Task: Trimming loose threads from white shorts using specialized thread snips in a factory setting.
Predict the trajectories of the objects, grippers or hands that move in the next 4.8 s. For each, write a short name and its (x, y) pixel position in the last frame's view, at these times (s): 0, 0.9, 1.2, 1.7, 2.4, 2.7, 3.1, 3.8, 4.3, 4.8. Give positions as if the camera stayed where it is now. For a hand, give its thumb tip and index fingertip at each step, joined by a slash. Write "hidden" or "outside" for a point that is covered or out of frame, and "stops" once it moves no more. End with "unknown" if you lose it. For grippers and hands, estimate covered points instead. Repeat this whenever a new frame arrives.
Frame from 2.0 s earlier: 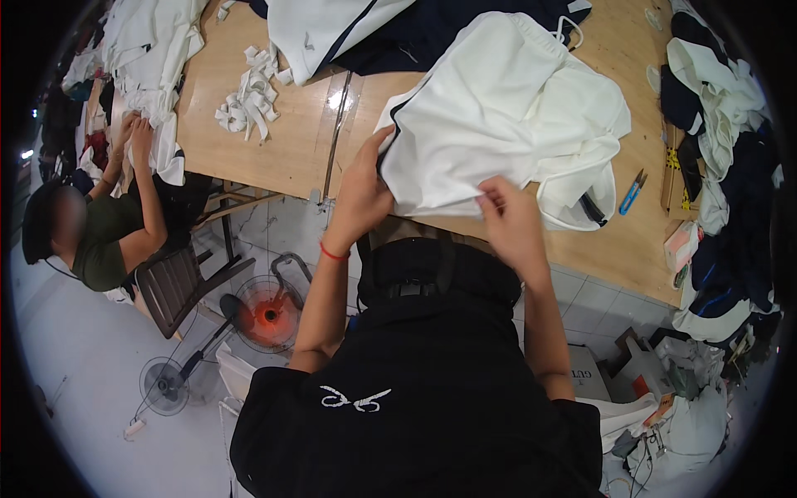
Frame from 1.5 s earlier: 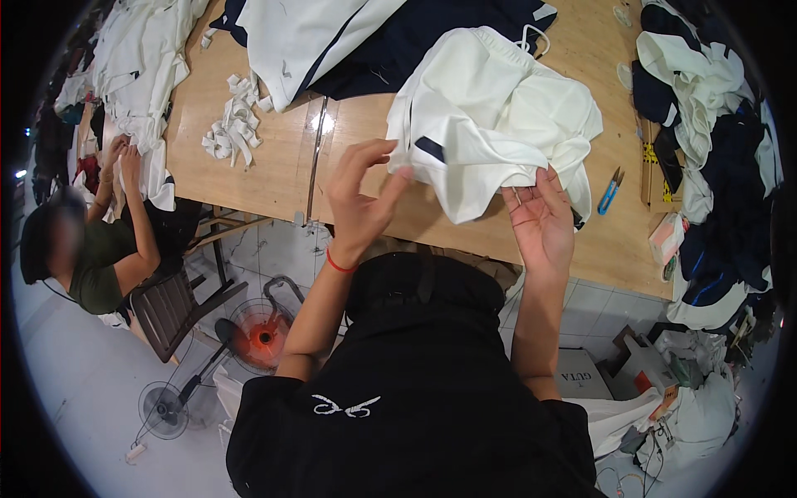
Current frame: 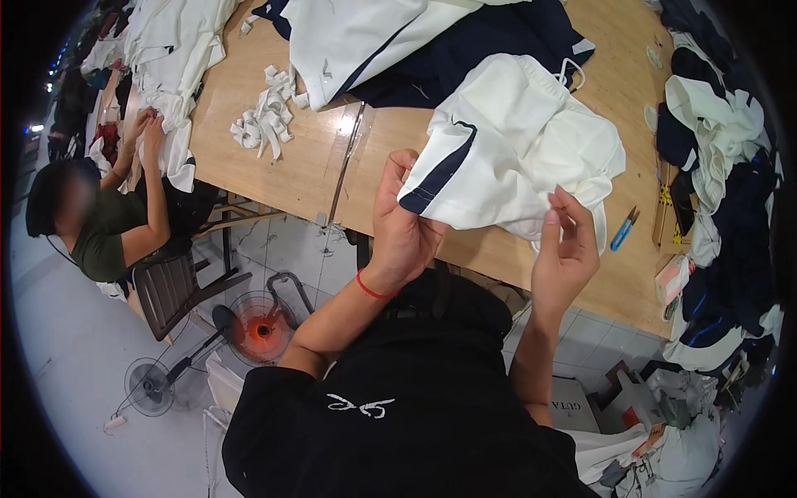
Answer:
white shorts with navy stripes: (517, 149) (530, 149) (540, 150) (537, 159) (545, 161) (573, 165) (560, 163) (543, 176) (556, 173) (560, 166)
left hand: (427, 175)/(415, 160) (452, 192)/(443, 163) (440, 204)/(458, 194) (404, 195)/(452, 181) (399, 195)/(446, 180) (403, 171)/(444, 156) (420, 174)/(464, 157) (414, 222)/(454, 230) (421, 213)/(474, 210) (492, 217)/(495, 204)
right hand: (547, 216)/(554, 195) (548, 211)/(544, 220) (529, 213)/(541, 200) (552, 216)/(547, 226) (554, 231)/(561, 234) (533, 207)/(542, 211) (541, 212)/(553, 209) (633, 242)/(619, 250) (558, 218)/(569, 215) (501, 230)/(512, 207)

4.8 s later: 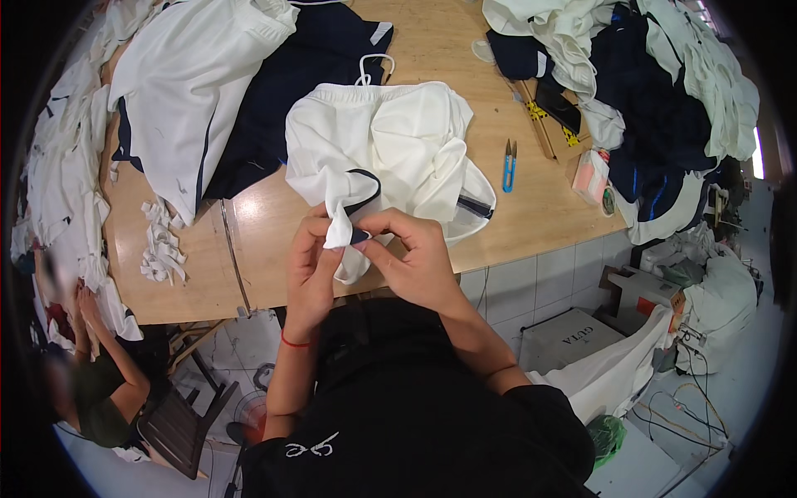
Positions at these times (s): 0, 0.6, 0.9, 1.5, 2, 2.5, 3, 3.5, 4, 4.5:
white shorts with navy stripes: (380, 162) (372, 182) (371, 179) (387, 164) (371, 162) (371, 162) (363, 162) (375, 172) (352, 181) (360, 211)
left hand: (344, 243)/(340, 232) (275, 237)/(289, 244) (297, 240)/(297, 232) (377, 240)/(378, 246) (271, 221)/(294, 197) (303, 223)/(345, 215) (321, 220)/(359, 216) (301, 249)/(307, 238) (275, 265)/(278, 274) (250, 269)/(256, 277)
right hand: (357, 250)/(356, 225) (444, 191)/(431, 197) (450, 195)/(431, 203) (502, 184)/(481, 166) (469, 183)/(457, 172) (437, 196)/(449, 174) (409, 218)/(414, 224) (439, 195)/(447, 172) (343, 202)/(349, 159) (403, 223)/(382, 193)

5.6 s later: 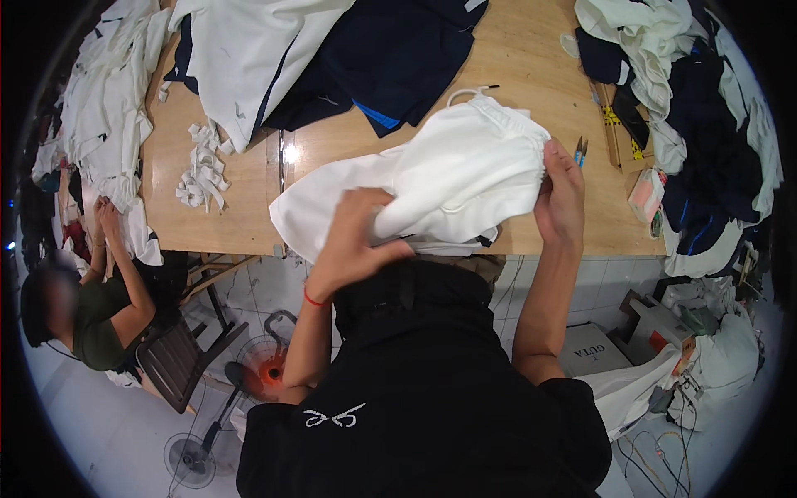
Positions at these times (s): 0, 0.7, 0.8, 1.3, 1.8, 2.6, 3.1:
white shorts with navy stripes: (436, 184) (429, 181) (426, 185) (391, 169) (405, 168) (393, 171) (383, 179)
left hand: (401, 229)/(393, 215) (303, 178)/(327, 174) (307, 179)/(330, 184) (252, 165)/(258, 165) (405, 189)/(398, 170) (386, 191)/(377, 136) (350, 206)/(348, 144)
right hand: (549, 144)/(530, 142) (534, 165)/(534, 137) (539, 162)/(538, 137) (470, 235)/(457, 208) (517, 149)/(525, 138) (516, 184)/(506, 164) (483, 171)/(476, 148)

